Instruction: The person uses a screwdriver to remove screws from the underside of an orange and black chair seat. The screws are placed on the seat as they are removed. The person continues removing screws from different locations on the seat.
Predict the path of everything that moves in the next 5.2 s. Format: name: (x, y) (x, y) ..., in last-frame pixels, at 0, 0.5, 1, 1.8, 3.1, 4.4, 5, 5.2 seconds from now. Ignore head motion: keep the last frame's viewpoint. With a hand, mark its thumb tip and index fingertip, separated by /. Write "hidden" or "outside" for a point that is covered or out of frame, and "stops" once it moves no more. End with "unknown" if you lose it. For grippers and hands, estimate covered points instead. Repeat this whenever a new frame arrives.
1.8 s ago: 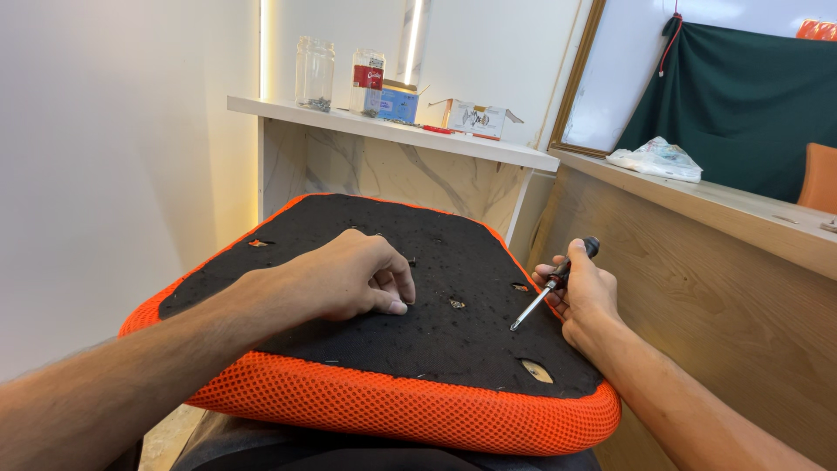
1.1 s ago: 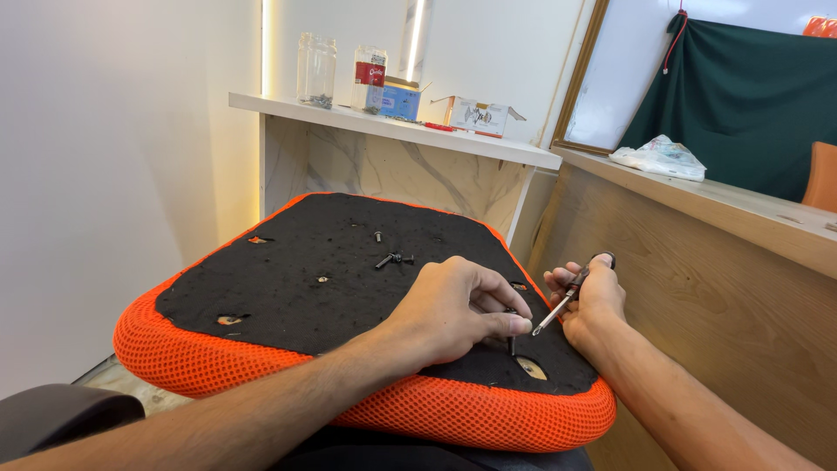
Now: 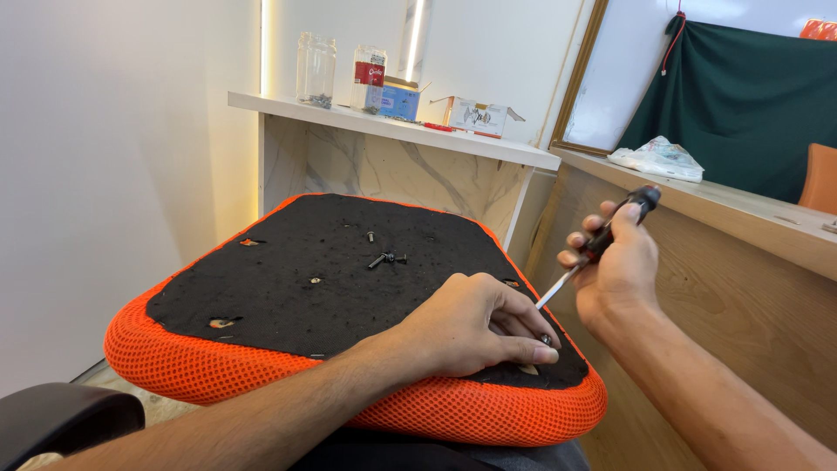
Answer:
black and red screwdriver: (592, 250) (600, 236) (595, 228) (577, 228) (564, 221) (563, 223) (586, 227) (583, 230)
left hand: (547, 359)/(548, 343) (540, 356)/(538, 335) (536, 356)/(538, 341) (535, 358)/(533, 340) (543, 359)/(541, 345) (541, 370)/(534, 356) (536, 370)/(531, 353) (539, 368)/(531, 349)
right hand: (637, 207)/(608, 211) (637, 166)/(606, 173) (625, 158)/(607, 160) (612, 158)/(580, 152) (597, 149)/(555, 161) (587, 163)/(556, 172) (582, 186)/(564, 200) (638, 174)/(564, 181)

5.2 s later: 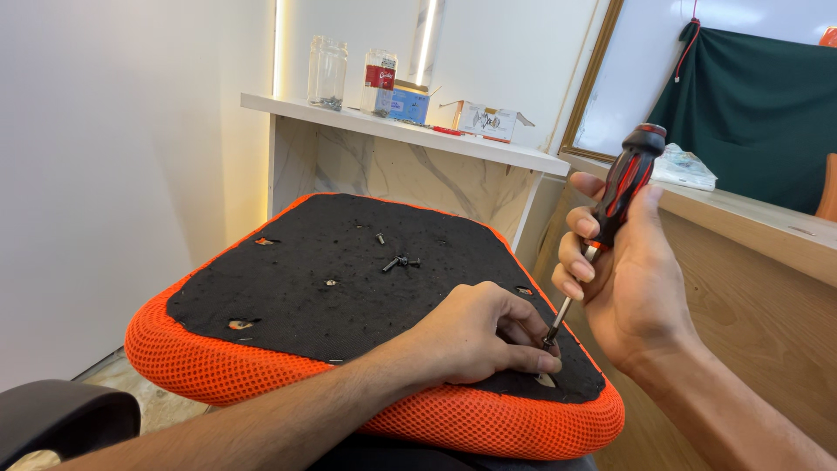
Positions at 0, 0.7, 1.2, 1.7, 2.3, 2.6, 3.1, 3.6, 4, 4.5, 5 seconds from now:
black and red screwdriver: (600, 234) (582, 226) (599, 232) (596, 230) (589, 227) (588, 225) (584, 226) (584, 225) (578, 224) (587, 225) (592, 230)
left hand: (551, 373)/(543, 354) (552, 365)/(542, 342) (526, 360)/(544, 337) (504, 304)/(505, 254) (520, 356)/(496, 320) stops
right hand: (659, 178)/(581, 184) (603, 190)/(569, 192) (629, 183)/(589, 191) (622, 177)/(575, 186) (631, 181)/(560, 182) (616, 178)/(558, 185) (616, 191)/(558, 193) (604, 192)/(576, 202) (602, 193)/(563, 201) (603, 187)/(571, 199) (620, 179)/(568, 191)

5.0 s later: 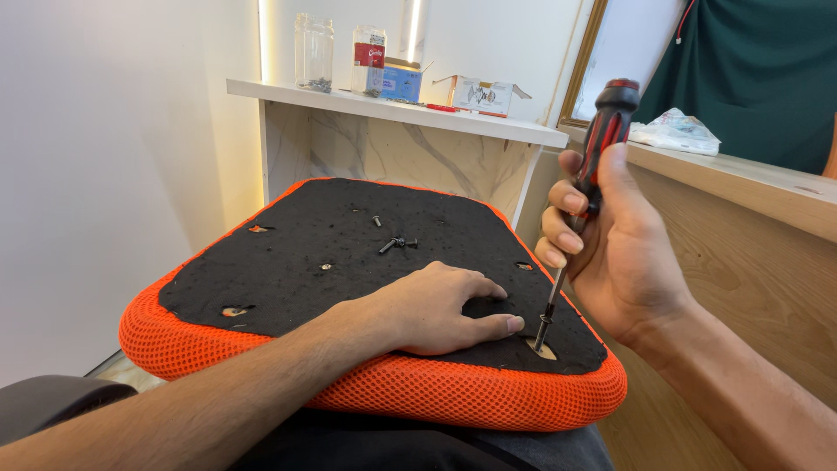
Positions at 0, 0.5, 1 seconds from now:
right hand: (614, 141)/(561, 158) (611, 153)/(548, 163) (597, 159)/(555, 169)

